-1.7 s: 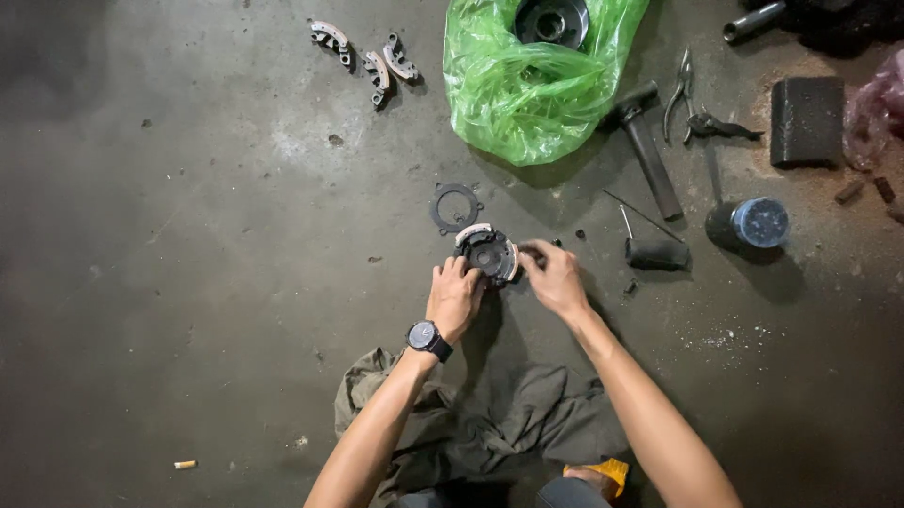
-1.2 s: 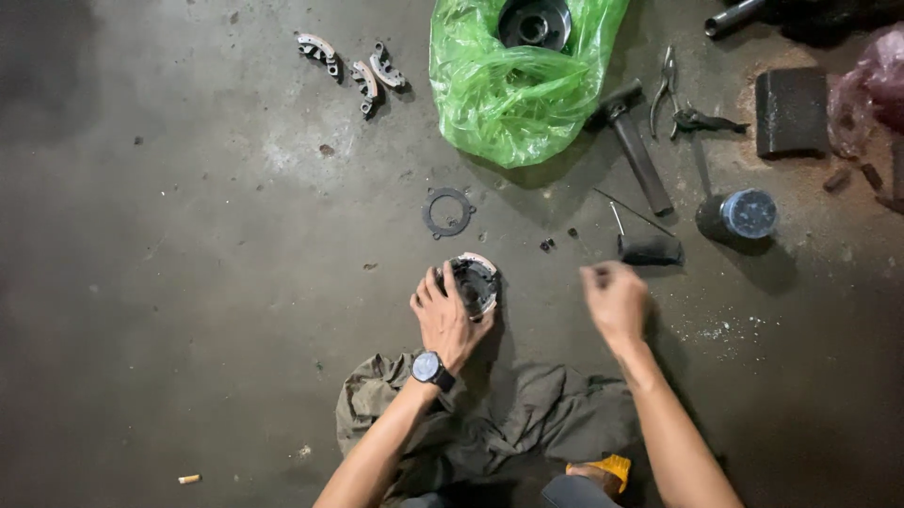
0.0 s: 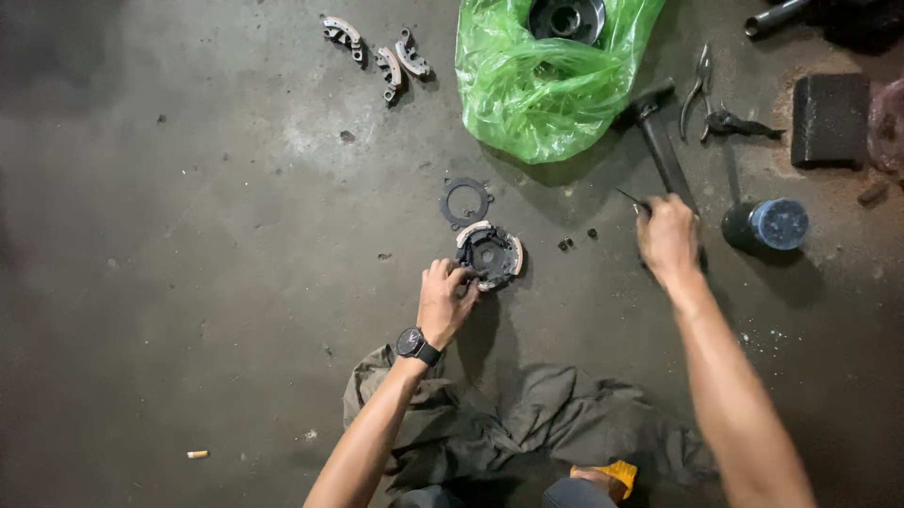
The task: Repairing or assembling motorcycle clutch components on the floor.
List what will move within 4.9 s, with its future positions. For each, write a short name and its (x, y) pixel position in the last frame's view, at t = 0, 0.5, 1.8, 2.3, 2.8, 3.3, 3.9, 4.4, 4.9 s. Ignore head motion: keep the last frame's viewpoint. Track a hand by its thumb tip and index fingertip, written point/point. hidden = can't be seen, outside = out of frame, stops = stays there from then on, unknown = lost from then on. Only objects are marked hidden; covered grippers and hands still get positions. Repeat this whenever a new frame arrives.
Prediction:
round clutch shoe assembly: (489, 257) (490, 254) (478, 265) (516, 282) (518, 287) (529, 287) (524, 283) (517, 291) (503, 275)
long thin wire hook tool: (650, 212) (652, 209) hidden (534, 287) (532, 284) (528, 297) (511, 284) (536, 282) (562, 280)
left hand: (477, 285)/(472, 274) (486, 281)/(484, 271) (473, 303)/(460, 234) (505, 314)/(481, 254) (504, 291)/(492, 251) (509, 290)/(504, 257) (500, 281)/(493, 265) (489, 265)/(479, 245) (515, 315)/(497, 255)
right hand: (639, 215)/(645, 204) (635, 229)/(647, 219) (770, 177)/(783, 165) (543, 290)/(543, 282) (541, 284)/(540, 277) (534, 299)/(536, 293) (525, 291)/(526, 289) (501, 268)/(505, 263) (571, 285)/(575, 278)

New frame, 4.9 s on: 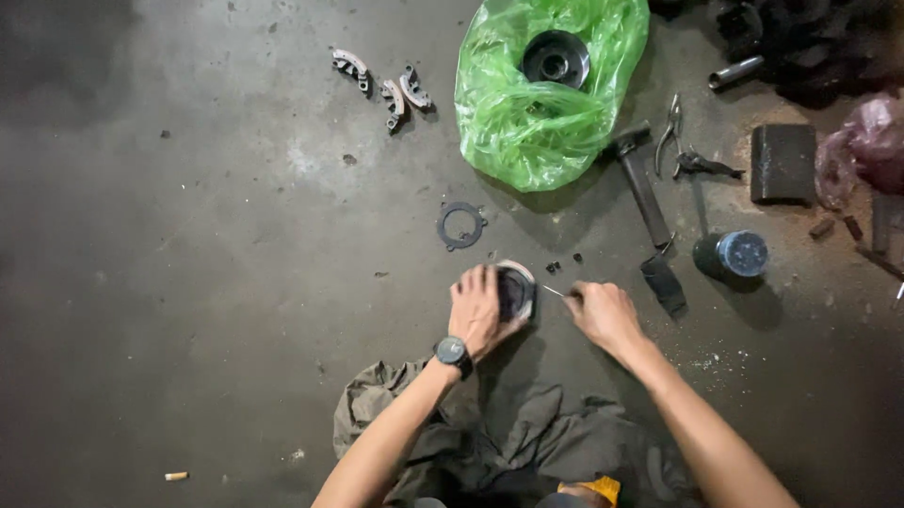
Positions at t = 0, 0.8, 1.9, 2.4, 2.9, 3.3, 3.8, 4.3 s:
round clutch shoe assembly: (507, 292) (521, 302) (504, 303) (513, 312) (512, 301) (518, 301) (523, 301) (524, 305)
long thin wire hook tool: (568, 298) (521, 309) hidden hidden (538, 299) (529, 301) (522, 309) (516, 312)
left hand: (517, 331)/(501, 273) (506, 305)/(494, 269) (491, 290)/(486, 282) (504, 328)/(503, 287) (510, 325)/(479, 290) (505, 313)/(483, 283) (508, 305)/(500, 276) (503, 306)/(494, 288)
right hand: (571, 303)/(573, 297) (525, 311)/(525, 305) (502, 296)/(501, 290) (554, 301)/(563, 300) (539, 301)/(541, 296) (526, 304)/(525, 297) (525, 312)/(527, 304) (520, 312)/(519, 313)

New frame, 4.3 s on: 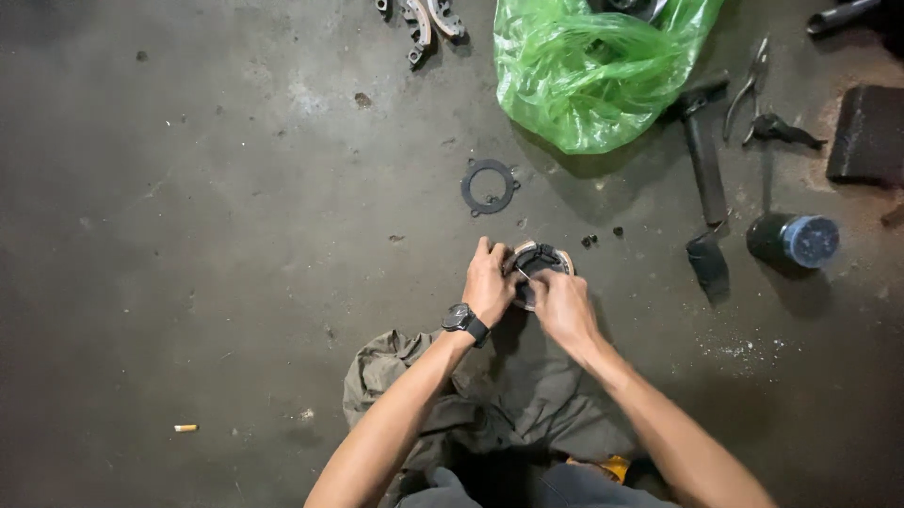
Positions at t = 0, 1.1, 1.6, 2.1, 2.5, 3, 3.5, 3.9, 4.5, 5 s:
round clutch shoe assembly: (540, 274) (531, 289) (537, 295) (532, 292) (527, 302) (513, 291) (532, 275) (532, 275) (521, 264) (521, 260)
long thin wire hook tool: (531, 281) (547, 286) (526, 304) (525, 296) (550, 298) (584, 300) (640, 317) stops
dark metal pliers: (785, 133) (785, 133) (785, 133) (785, 133) (785, 133) (785, 133) (785, 133) (844, 125) (580, 291) (571, 275)
left hand: (517, 274)/(508, 254) (522, 293)/(515, 261) (517, 295)/(514, 266) (514, 291)/(504, 271) (510, 282)/(503, 275) (493, 278)/(489, 261) (506, 278)/(497, 253) (509, 272)/(495, 244) (544, 295)/(507, 229) (540, 294)/(507, 228)
right hand: (536, 281)/(534, 282) (546, 288)/(546, 281) (526, 304)/(523, 304) (529, 294)/(529, 295) (523, 289)/(526, 284) (575, 307)/(578, 301) (777, 180)/(780, 162) (809, 136)/(821, 131) (563, 291)/(567, 275) (571, 266)/(563, 258)

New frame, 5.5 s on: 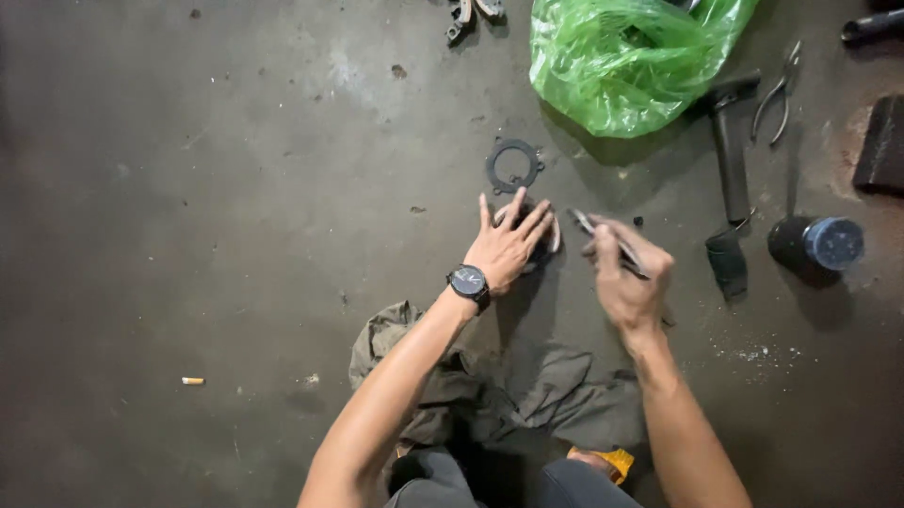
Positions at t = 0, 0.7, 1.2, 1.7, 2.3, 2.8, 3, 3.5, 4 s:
round clutch shoe assembly: (528, 237) (535, 229) (541, 240) (553, 232) (578, 244) (570, 242) stops
flat dark retaining ring plate: (513, 165) (513, 165) (513, 165) (513, 165) (513, 165) (508, 180) (510, 182) (517, 239) (530, 252)
dark metal pliers: (607, 244) (604, 248) (610, 247) (611, 251) (698, 212) (694, 234) stops
left hand: (529, 260)/(544, 208) (550, 255)/(525, 198) (541, 276)/(532, 204) (547, 266)/(530, 204) (543, 261)/(526, 207) (492, 172)/(474, 164) (489, 175)/(479, 168) (481, 230)/(480, 223) (505, 247)/(486, 244)
right hand: (597, 232)/(588, 224) (584, 234)/(575, 225) (609, 230)/(602, 222) (581, 236)/(577, 231) (652, 212)/(694, 219) (560, 264)/(567, 255) (562, 270)/(566, 260) (547, 266)/(545, 256) (545, 262)/(542, 266)

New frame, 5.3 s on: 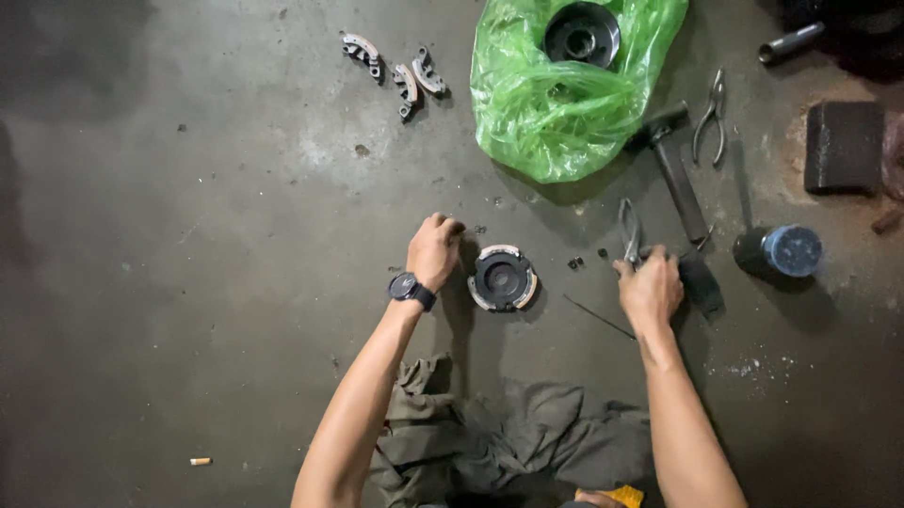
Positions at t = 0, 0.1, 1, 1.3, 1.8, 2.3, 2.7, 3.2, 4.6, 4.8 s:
dark metal pliers: (630, 237) (640, 238) (501, 269) (498, 268) (495, 275) (501, 286) (537, 338) (528, 337) (524, 328) (524, 329)
left hand: (457, 236)/(459, 227) (461, 230)/(467, 219) (478, 238)/(477, 227) (483, 247)/(480, 244) (485, 257)/(477, 250) (470, 263)/(463, 252) (455, 281)/(456, 245) (493, 319)/(503, 242) (457, 272)/(453, 261) (491, 345)/(501, 337)
right hand: (619, 265)/(642, 259) (633, 261)/(646, 258) (507, 264)/(518, 284) (502, 266)/(516, 287) (499, 268)/(505, 281) (506, 275)/(510, 294) (538, 340)/(537, 354) (522, 340)/(530, 351) (514, 322)/(525, 338) (517, 325)/(523, 335)

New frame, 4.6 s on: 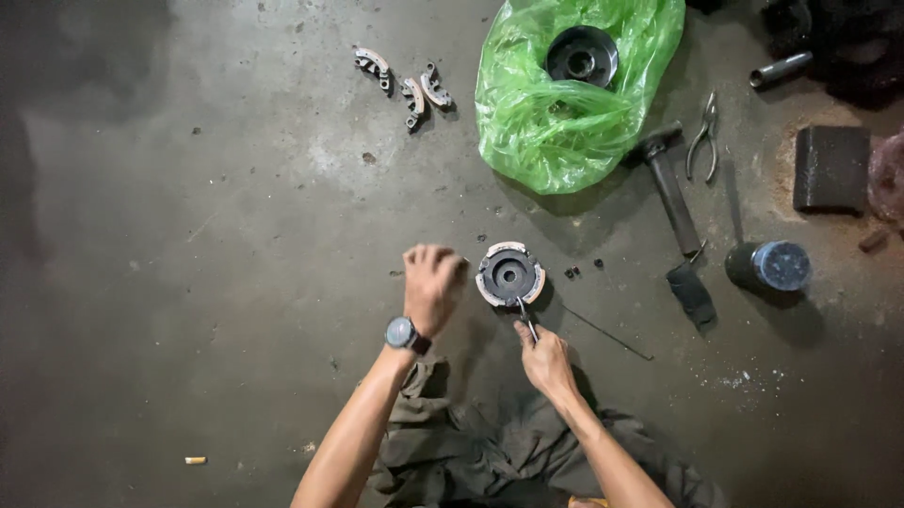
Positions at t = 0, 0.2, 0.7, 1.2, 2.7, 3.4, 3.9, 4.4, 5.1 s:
dark metal pliers: (528, 323) (527, 325) (534, 319) (531, 320) (533, 320) (534, 318) (532, 313) (535, 315) (560, 323)
left hand: (463, 270)/(460, 260) (496, 337)/(506, 328) (489, 290)/(485, 284) (514, 289)/(510, 279) (507, 307)/(509, 285) (509, 305)/(512, 284) (507, 305)/(510, 285) (511, 307)/(511, 288) (504, 317)/(523, 295)
right hand: (519, 323)/(528, 340) (521, 325)/(526, 336) (524, 320)/(531, 337) (524, 321)/(531, 330) (521, 321)/(530, 331) (527, 322)/(533, 331) (521, 318)/(531, 325) (529, 320)/(538, 330) (546, 301)/(547, 312)

